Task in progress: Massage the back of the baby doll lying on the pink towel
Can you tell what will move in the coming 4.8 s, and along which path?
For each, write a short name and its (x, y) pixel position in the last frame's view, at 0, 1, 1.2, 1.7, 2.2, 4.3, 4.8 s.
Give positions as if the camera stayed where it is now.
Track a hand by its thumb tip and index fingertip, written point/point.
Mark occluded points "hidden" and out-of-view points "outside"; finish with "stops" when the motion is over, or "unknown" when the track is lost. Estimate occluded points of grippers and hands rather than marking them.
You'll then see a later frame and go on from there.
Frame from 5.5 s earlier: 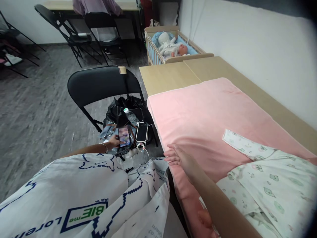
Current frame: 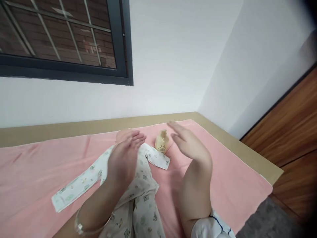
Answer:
right hand: (173, 134)/(167, 123) (156, 134)/(156, 135) (153, 135)/(157, 129) outside/(33, 197) outside/(54, 183) (95, 218)/(87, 161) unknown

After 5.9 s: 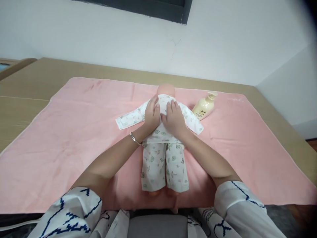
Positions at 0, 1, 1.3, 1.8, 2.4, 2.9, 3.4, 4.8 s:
left hand: (159, 104)/(159, 95) (160, 105)/(164, 102) (166, 107)/(164, 100) (169, 107)/(167, 103) (168, 107)/(167, 103) (167, 107)/(165, 103) (166, 108)/(164, 103) (167, 109)/(163, 100)
right hand: (163, 114)/(165, 102) (162, 118)/(159, 107) (168, 107)/(170, 99) (166, 109)/(170, 99) (171, 107)/(174, 101) (170, 110)/(172, 102) (169, 108)/(172, 100) (169, 107)/(171, 100)

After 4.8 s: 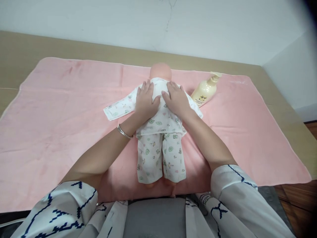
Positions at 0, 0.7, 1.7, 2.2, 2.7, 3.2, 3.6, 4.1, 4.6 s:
left hand: (161, 96)/(156, 85) (161, 96)/(155, 84) (160, 97)/(159, 90) (160, 97)/(160, 90) (160, 97)/(161, 91) (159, 97)/(154, 84) (159, 97)/(158, 89) (157, 97)/(155, 85) (160, 97)/(158, 87)
right hand: (163, 93)/(166, 85) (168, 88)/(169, 84) (164, 96)/(168, 86) stops

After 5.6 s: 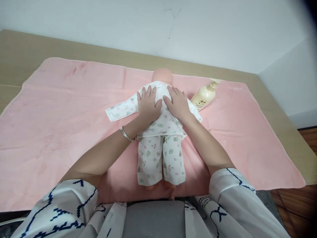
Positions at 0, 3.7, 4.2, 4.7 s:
left hand: (159, 100)/(157, 88) (159, 98)/(149, 84) (185, 102)/(174, 80) (186, 67)/(192, 68)

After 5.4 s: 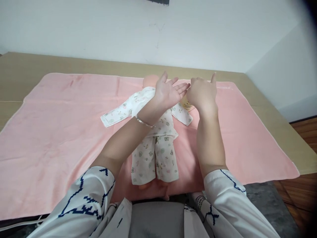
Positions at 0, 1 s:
left hand: (166, 72)/(176, 77) (129, 75)/(150, 71)
right hand: (192, 86)/(189, 87) (181, 88)/(187, 90)

